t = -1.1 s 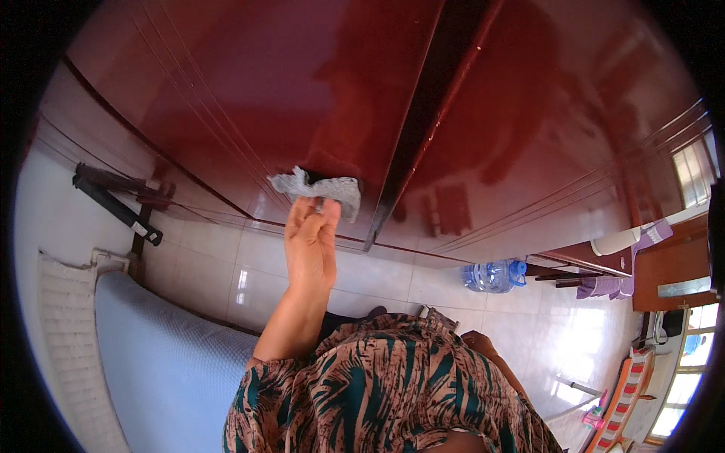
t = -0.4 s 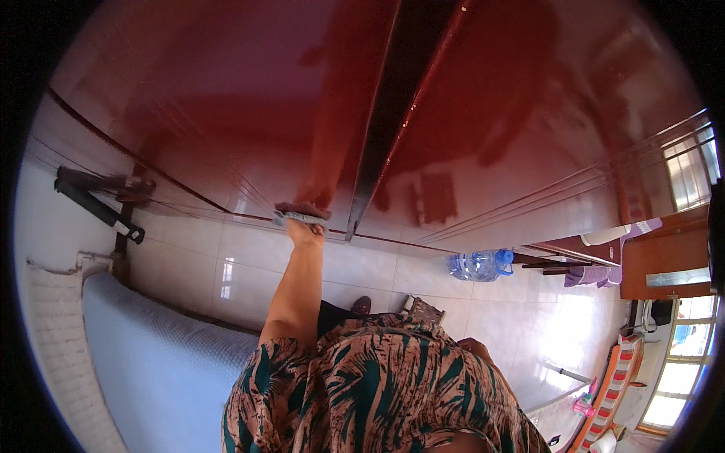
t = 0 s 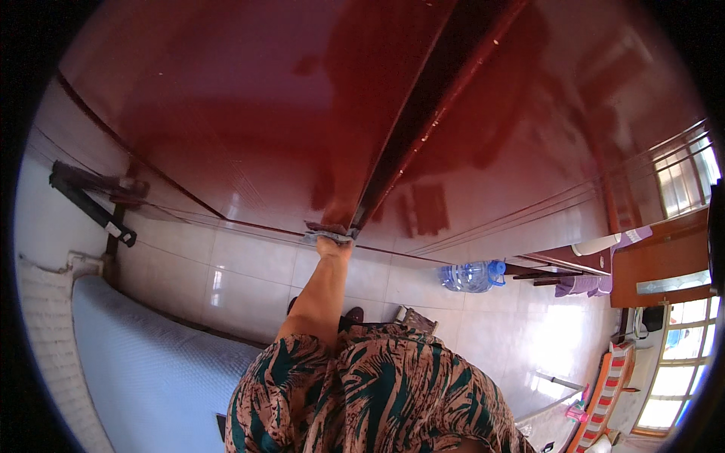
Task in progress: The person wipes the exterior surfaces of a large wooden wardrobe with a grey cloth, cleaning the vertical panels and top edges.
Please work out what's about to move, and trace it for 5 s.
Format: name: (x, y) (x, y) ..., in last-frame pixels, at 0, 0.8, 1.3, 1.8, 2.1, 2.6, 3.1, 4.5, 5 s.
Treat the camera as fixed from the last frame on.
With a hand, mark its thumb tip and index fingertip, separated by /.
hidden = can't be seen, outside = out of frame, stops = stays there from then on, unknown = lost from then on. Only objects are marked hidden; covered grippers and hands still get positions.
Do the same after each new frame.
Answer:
grey cloth: (331, 236) (244, 214) (284, 233) (306, 223) (232, 166) outside (345, 64) hidden hidden
left hand: (324, 226)/(328, 217) (234, 207)/(242, 195) (275, 225)/(283, 216) (293, 216)/(307, 208) (248, 167)/(220, 167) (323, 17)/outside (374, 113)/(348, 63) unknown
right hand: (449, 369)/(449, 367) (441, 359)/(439, 357) (452, 365)/(450, 362) (449, 343)/(448, 340) (440, 305)/(439, 302) (447, 274)/(448, 268) (556, 252)/(563, 247) unknown

